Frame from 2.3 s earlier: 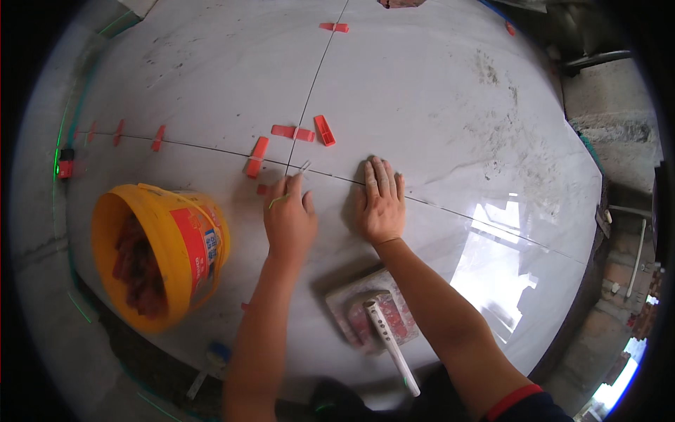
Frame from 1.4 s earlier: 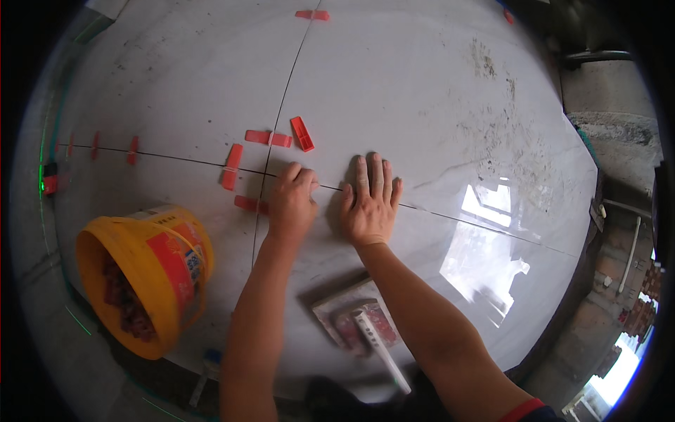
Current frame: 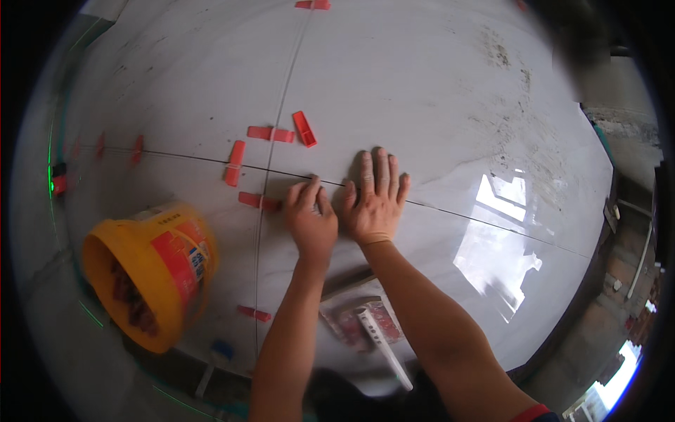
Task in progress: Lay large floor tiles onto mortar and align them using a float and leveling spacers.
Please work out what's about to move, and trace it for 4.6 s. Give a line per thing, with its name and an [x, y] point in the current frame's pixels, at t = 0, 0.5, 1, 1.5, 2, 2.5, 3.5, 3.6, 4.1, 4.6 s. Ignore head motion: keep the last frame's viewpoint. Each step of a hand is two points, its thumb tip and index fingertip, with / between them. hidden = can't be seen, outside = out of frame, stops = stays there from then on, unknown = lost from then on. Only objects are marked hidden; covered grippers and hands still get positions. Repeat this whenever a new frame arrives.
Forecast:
clear plastic leveling clip: [315, 206] hidden hidden hidden hidden hidden hidden hidden [313, 286] [313, 286]
black screw tile leveler with red stem: hidden hidden [143, 290] [274, 356] [376, 367] [391, 360] [350, 211] [329, 179] [316, 159] [308, 167]
left hand: [321, 192]/[317, 179] [320, 301]/[305, 281] [148, 290]/[139, 280] [270, 363]/[268, 354] [366, 368]/[371, 362] [394, 369]/[384, 351] [325, 245]/[313, 228] [304, 236]/[296, 231] [311, 235]/[304, 238] [310, 234]/[304, 237]
right hand: [350, 185]/[366, 154] [365, 178]/[375, 149] [363, 171]/[389, 141] [343, 175]/[377, 138] [389, 364]/[387, 359] [407, 350]/[408, 345] [363, 217]/[367, 208] [342, 175]/[350, 169] [322, 150]/[328, 145] [308, 161]/[315, 156]

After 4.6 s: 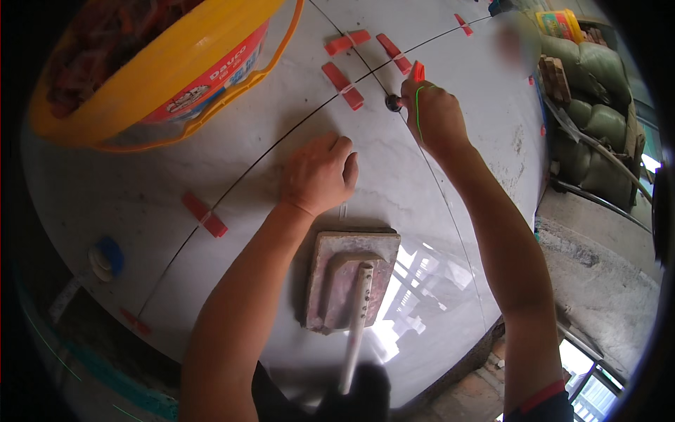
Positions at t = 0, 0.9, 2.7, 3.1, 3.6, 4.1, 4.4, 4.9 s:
black screw tile leveler with red stem: [394, 102] [392, 100] [393, 104] [384, 101] outside hidden hidden hidden
left hand: [352, 157]/[342, 157] [384, 114]/[384, 90] [393, 105]/[388, 97] [378, 124]/[376, 77] [321, 169]/[290, 125] [324, 173]/[295, 137] [325, 178]/[296, 143] [319, 172]/[290, 134]
right hand: [401, 98]/[410, 100] [403, 92]/[408, 97] [404, 100]/[414, 104] [391, 106]/[400, 104] outside unknown

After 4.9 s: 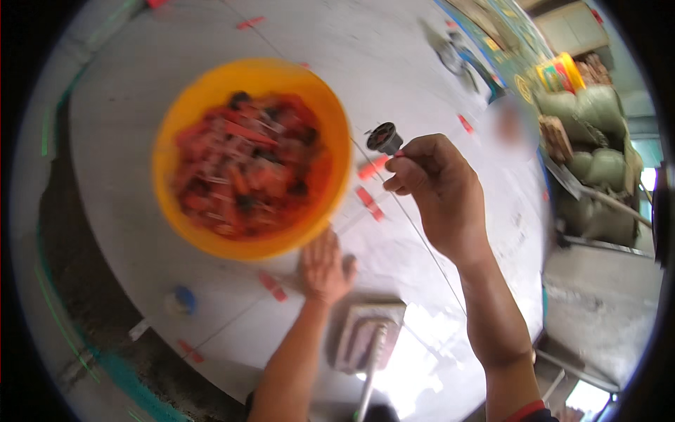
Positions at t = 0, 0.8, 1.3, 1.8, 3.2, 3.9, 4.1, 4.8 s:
black screw tile leveler with red stem: [385, 140] [329, 141] hidden hidden hidden hidden hidden hidden
left hand: [351, 261]/[332, 233] [354, 259]/[334, 233] [355, 261]/[339, 239] [353, 258]/[335, 232] [352, 257]/[340, 231] [353, 257]/[341, 230] [351, 256]/[340, 231] [405, 210]/[403, 207]
right hand: [398, 169]/[400, 161] [359, 163]/[366, 154] [250, 172]/[258, 169] [248, 159]/[244, 142] [428, 196]/[429, 192] [418, 203]/[421, 202] [416, 201]/[420, 202] [416, 214]/[420, 207]

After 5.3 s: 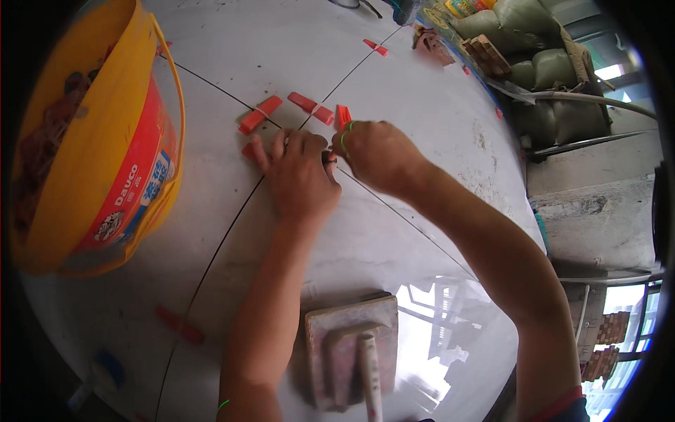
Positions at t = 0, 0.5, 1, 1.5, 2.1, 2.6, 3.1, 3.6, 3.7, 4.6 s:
black screw tile leveler with orange stem: [329, 158] [341, 130] [364, 145] [361, 148] [330, 151] [328, 155] [326, 153] [324, 150] stops
left hand: [327, 159]/[324, 152] [355, 145]/[340, 113] [365, 158]/[368, 155] [305, 136]/[308, 112] [281, 135]/[285, 121] [321, 163]/[323, 148] [333, 147]/[330, 145] [327, 143]/[327, 135] [327, 144]/[327, 136] [325, 143]/[320, 135]
right hand: [343, 154]/[350, 153] [377, 126]/[368, 117] [393, 146]/[389, 141] [390, 149]/[388, 147] [347, 141]/[346, 140] [334, 144]/[350, 154] [335, 167]/[330, 155] [333, 166]/[340, 158] [335, 166]/[335, 151] [327, 164]/[332, 152]

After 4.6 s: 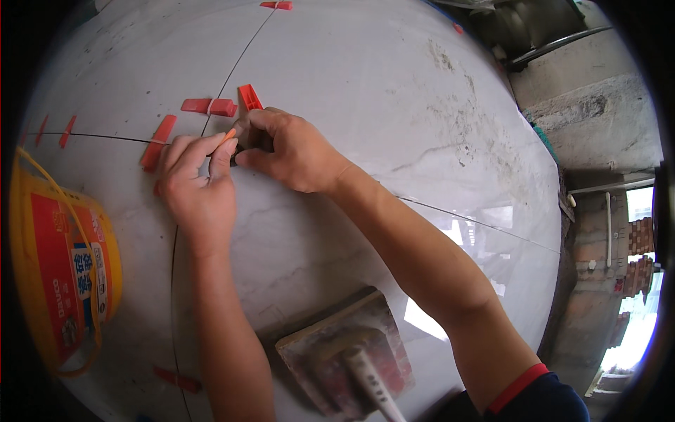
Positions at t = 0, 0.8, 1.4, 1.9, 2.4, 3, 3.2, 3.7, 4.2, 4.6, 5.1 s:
black screw tile leveler with orange stem: [234, 146] [240, 148] [224, 158] [229, 160] hidden hidden hidden hidden [228, 155] stops
left hand: [229, 142]/[220, 135] [228, 142]/[224, 134] [228, 139]/[219, 146] [241, 135]/[222, 157] [246, 136]/[225, 157] [252, 134]/[241, 141] [252, 133]/[243, 137] [253, 140]/[236, 144] [200, 132]/[193, 146] [203, 149]/[193, 149] [173, 151]/[168, 146]
right hand: [244, 163]/[247, 145] [233, 158]/[249, 145] [238, 151]/[249, 152] [244, 160]/[257, 158] [258, 164]/[266, 158] [264, 158]/[275, 156] [267, 156]/[278, 154] [268, 164]/[285, 157] [328, 138]/[350, 111] [307, 168]/[332, 125] [294, 134]/[332, 99]

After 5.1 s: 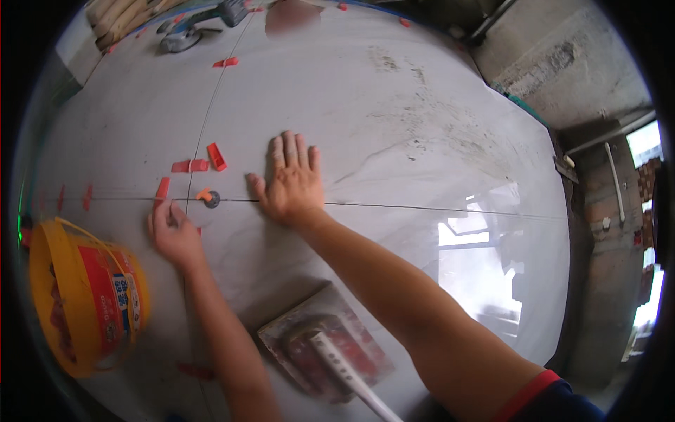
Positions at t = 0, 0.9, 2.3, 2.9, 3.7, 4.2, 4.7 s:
red plastic leveling wedge: hidden hidden hidden [282, 248] [344, 217] [347, 207] [345, 217]
left hand: [175, 200]/[171, 197] [53, 336]/[49, 327] [62, 284]/[52, 265] [285, 269]/[267, 241] [335, 201]/[338, 199] [327, 213]/[342, 199] [332, 244]/[346, 192]
right hand: [257, 170]/[284, 133] [325, 259]/[314, 219] [337, 246]/[330, 220] [345, 274]/[357, 235] [348, 250]/[350, 227] [340, 238]/[346, 216] [334, 241]/[352, 193]

